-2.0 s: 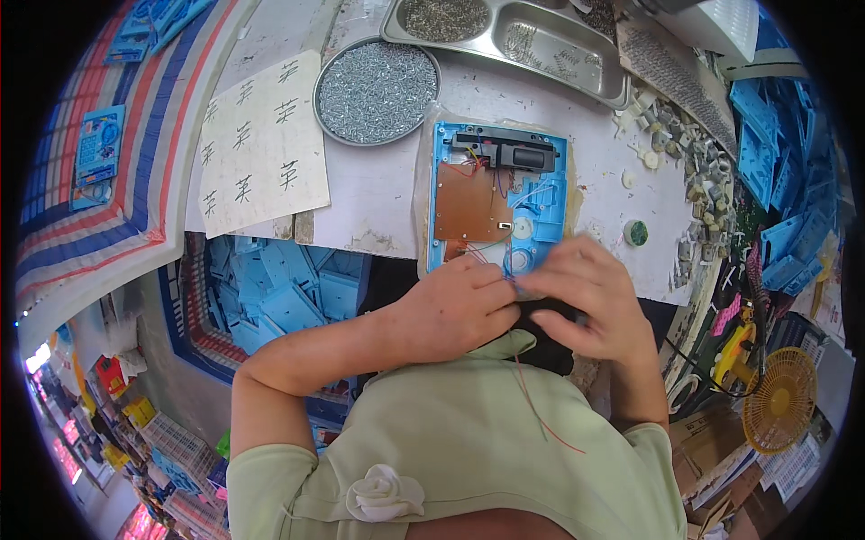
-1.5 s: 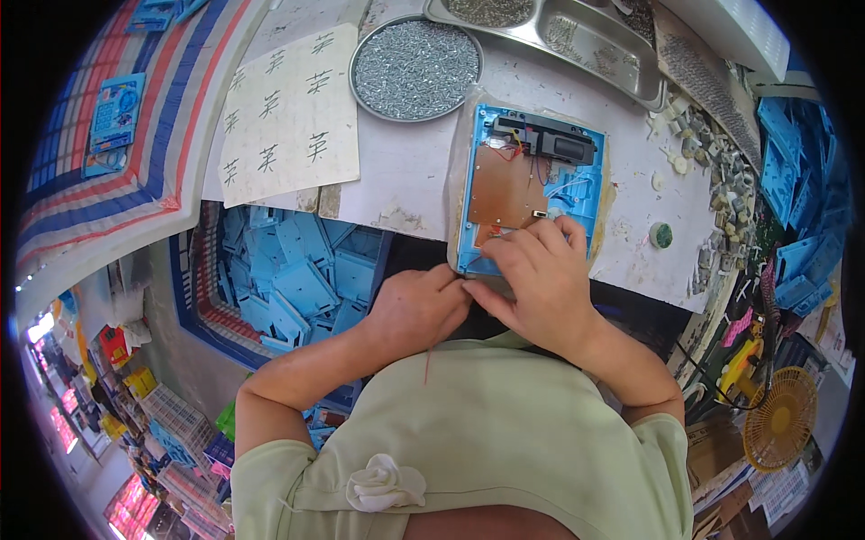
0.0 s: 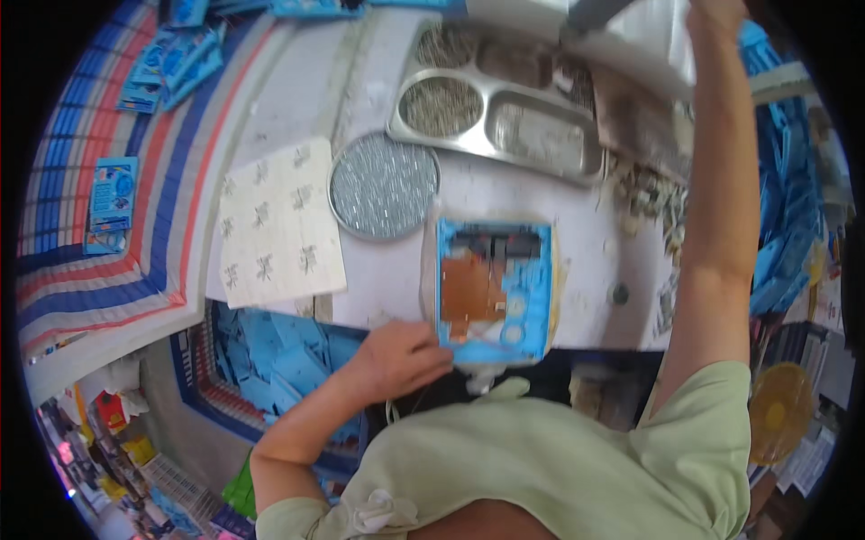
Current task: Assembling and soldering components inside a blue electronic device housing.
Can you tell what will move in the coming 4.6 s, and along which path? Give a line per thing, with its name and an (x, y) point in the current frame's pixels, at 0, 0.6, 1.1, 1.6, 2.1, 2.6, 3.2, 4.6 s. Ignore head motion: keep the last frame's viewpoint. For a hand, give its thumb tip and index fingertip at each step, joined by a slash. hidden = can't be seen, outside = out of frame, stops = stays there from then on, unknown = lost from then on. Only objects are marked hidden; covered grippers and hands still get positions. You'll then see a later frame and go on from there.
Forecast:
white plastic lever piece: hidden hidden hidden hidden (633, 230) (606, 342) (558, 361) (530, 304)
long red and green wire pair: hidden (456, 343) (447, 348) (440, 368) stops
left hand: (444, 370)/(444, 359) (438, 366)/(446, 353) (433, 368)/(439, 357) (485, 164)/(485, 151) (555, 134)/(555, 128) (529, 273)/(543, 244) (518, 347)/(518, 338) (500, 300)/(504, 293)

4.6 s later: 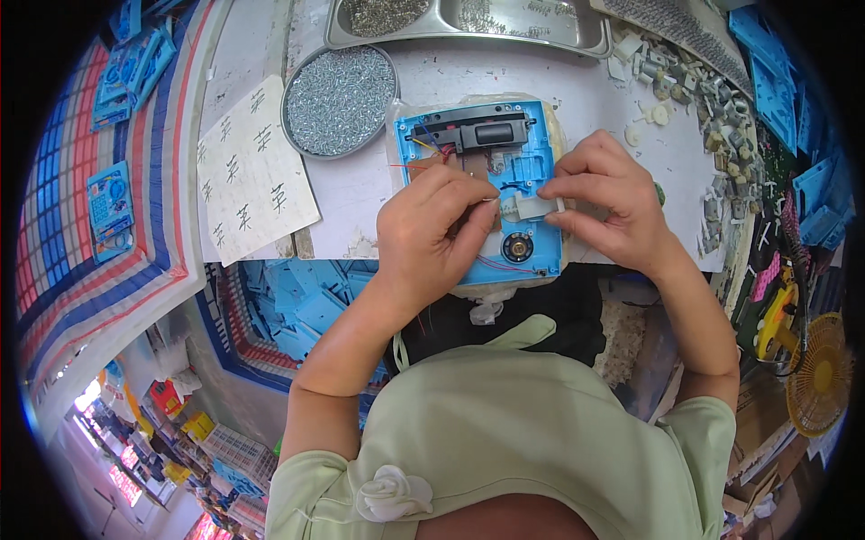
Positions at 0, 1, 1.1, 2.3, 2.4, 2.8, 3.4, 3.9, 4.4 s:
small silver motor: hidden (720, 209) (720, 211) (632, 180) (602, 203) (598, 221) (663, 223) (683, 202) (662, 194)
left hand: (489, 205)/(489, 196) (616, 498)/(643, 471) (628, 531)/(656, 506) (609, 233)/(618, 224) (545, 183)/(551, 175) (570, 243)/(569, 230) (602, 16)/(583, 3) (647, 36)/(650, 21) (522, 274)/(536, 263)
right hand: (560, 221)/(552, 195) (708, 214)/(722, 205) (717, 220)/(731, 216) (627, 199)/(638, 171) (600, 218)/(605, 189) (582, 257)/(597, 191) (646, 248)/(668, 194) (676, 221)/(682, 185) (666, 214)/(660, 175)

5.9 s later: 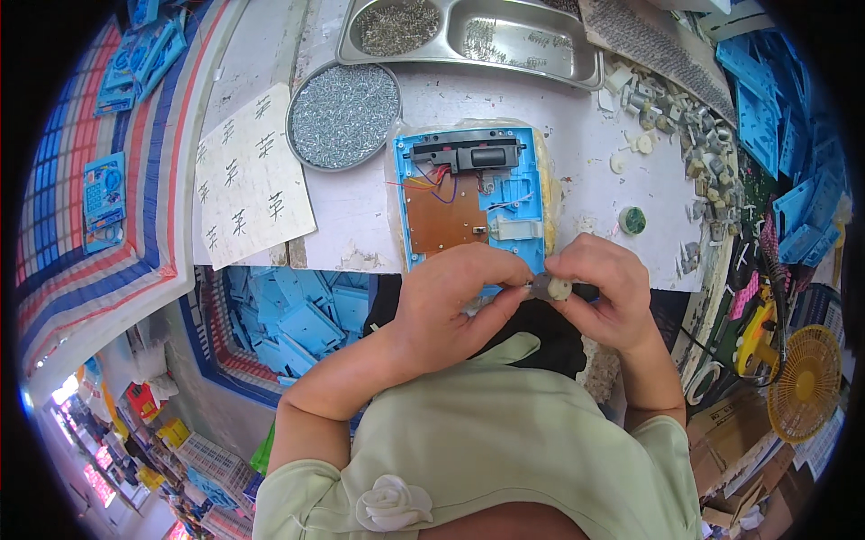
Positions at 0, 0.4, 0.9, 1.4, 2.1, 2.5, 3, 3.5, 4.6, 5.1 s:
small silver motor: (549, 288) (545, 286) (528, 285) (536, 266) (522, 196) stops
black-handled soldering iron: (778, 290) (778, 290) (778, 290) (778, 290) (778, 290) (778, 290) (778, 290) (778, 290) (778, 290) (781, 317)
thin yellow wires: (422, 184) (422, 184) (422, 184) (422, 184) (422, 184) (422, 184) (427, 189) (488, 180) (528, 201) (528, 201)
left hand: (518, 291)/(522, 276) (511, 288)/(517, 289) (501, 292)/(502, 283) (495, 268)/(502, 257) (472, 264)/(488, 248) (422, 228)/(412, 207) (430, 202)/(426, 195) (431, 206)/(432, 194) (509, 210)/(514, 201) (504, 212)/(516, 203)
right hand: (544, 288)/(547, 262) (545, 303)/(549, 244) (545, 302)/(540, 290) (549, 280)/(547, 263) (534, 209)/(536, 182) (535, 206)/(536, 180) (455, 197)/(444, 179) (519, 192)/(524, 185) (711, 256)/(720, 251) (782, 329)/(785, 315)

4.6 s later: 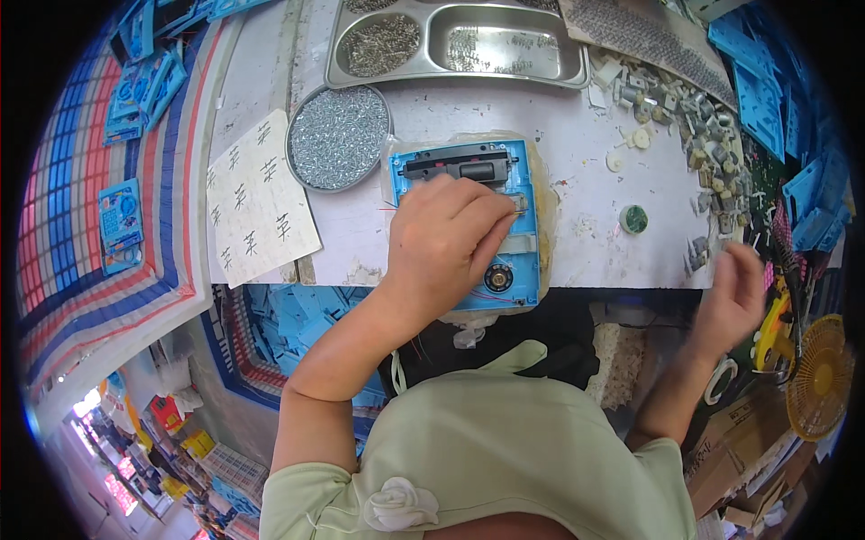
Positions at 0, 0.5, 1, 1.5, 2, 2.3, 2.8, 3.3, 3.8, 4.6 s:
black-handled soldering iron: (795, 297) (797, 309) (659, 272) (613, 254) (617, 255) (622, 254) (632, 251) (634, 250) (623, 242) (607, 241)
left hand: (502, 219)/(505, 210) (498, 221)/(508, 212) (493, 222)/(508, 208) (494, 226)/(510, 211) (499, 225)/(511, 211) (494, 224)/(513, 210) (493, 226)/(509, 210) (482, 225)/(501, 208) (493, 219)/(507, 201) (494, 215)/(507, 199)
right hand: (718, 251)/(727, 245) (798, 322)/(801, 307) (644, 291)/(659, 264) (591, 277)/(603, 252) (593, 277)/(608, 250) (596, 274)/(611, 248) (598, 279)/(615, 250) (599, 276)/(614, 250) (589, 271)/(607, 244) (578, 269)/(594, 242)

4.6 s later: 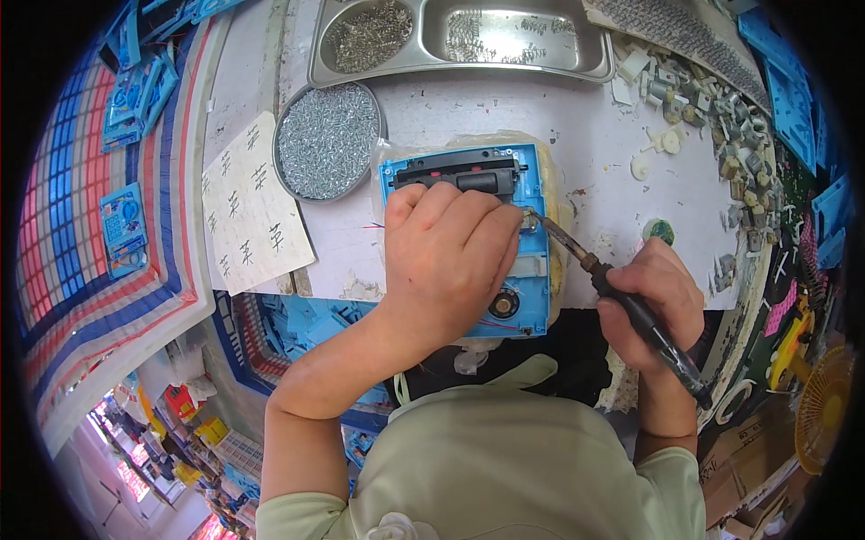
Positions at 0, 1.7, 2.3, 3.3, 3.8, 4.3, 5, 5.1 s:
black-handled soldering iron: (629, 304) (643, 274) (537, 190) (585, 301) (576, 298) (583, 300) (578, 290) (577, 290)
short red wire: hidden (480, 215) (475, 215) (463, 207) stops
left hand: (501, 230)/(515, 215) (469, 227)/(464, 213) (472, 227)/(468, 218) (458, 214)/(450, 210) stops
right hand: (593, 297)/(614, 271) (601, 288)/(632, 230) (488, 216)/(482, 131) (549, 297)/(558, 273) (539, 290)/(551, 270) (548, 292)/(554, 276) (546, 280)/(546, 262) (545, 281)/(546, 262)

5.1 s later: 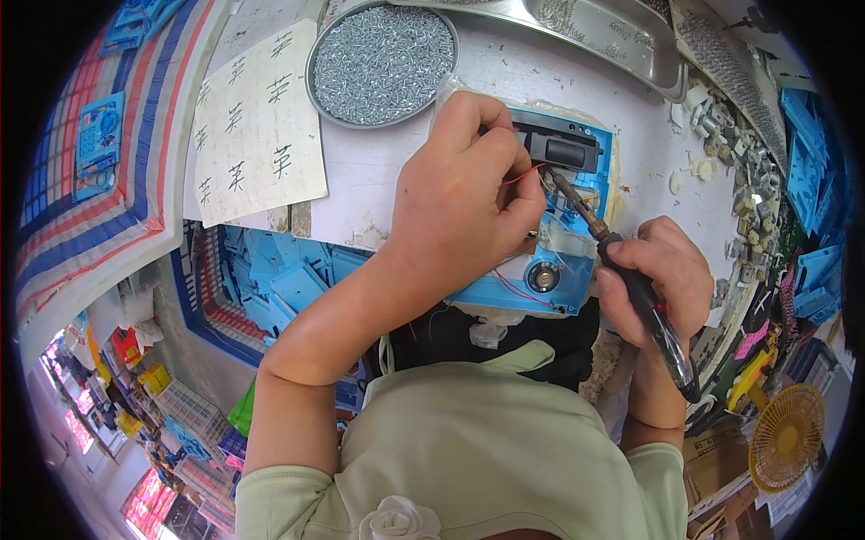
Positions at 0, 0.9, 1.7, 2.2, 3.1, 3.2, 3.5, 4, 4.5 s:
black-handled soldering iron: (632, 278) (661, 300) (691, 310) (693, 299) (642, 329) (642, 329) (647, 330) (672, 327) (675, 326)
left hand: (519, 173)/(514, 169) (517, 171)/(516, 167) (546, 258)/(577, 230) (547, 233)/(557, 226) (523, 259)/(542, 249) (524, 259)/(541, 249) (524, 258)/(541, 248) (533, 253)/(554, 246) (531, 260)/(548, 255)
right hand: (596, 264)/(615, 246) (628, 291)/(653, 272) (669, 296)/(698, 282) (665, 303)/(693, 267) (620, 331)/(626, 309) (620, 331)/(625, 308) (623, 333)/(633, 311) (652, 330)/(661, 304) (661, 331)/(669, 304)

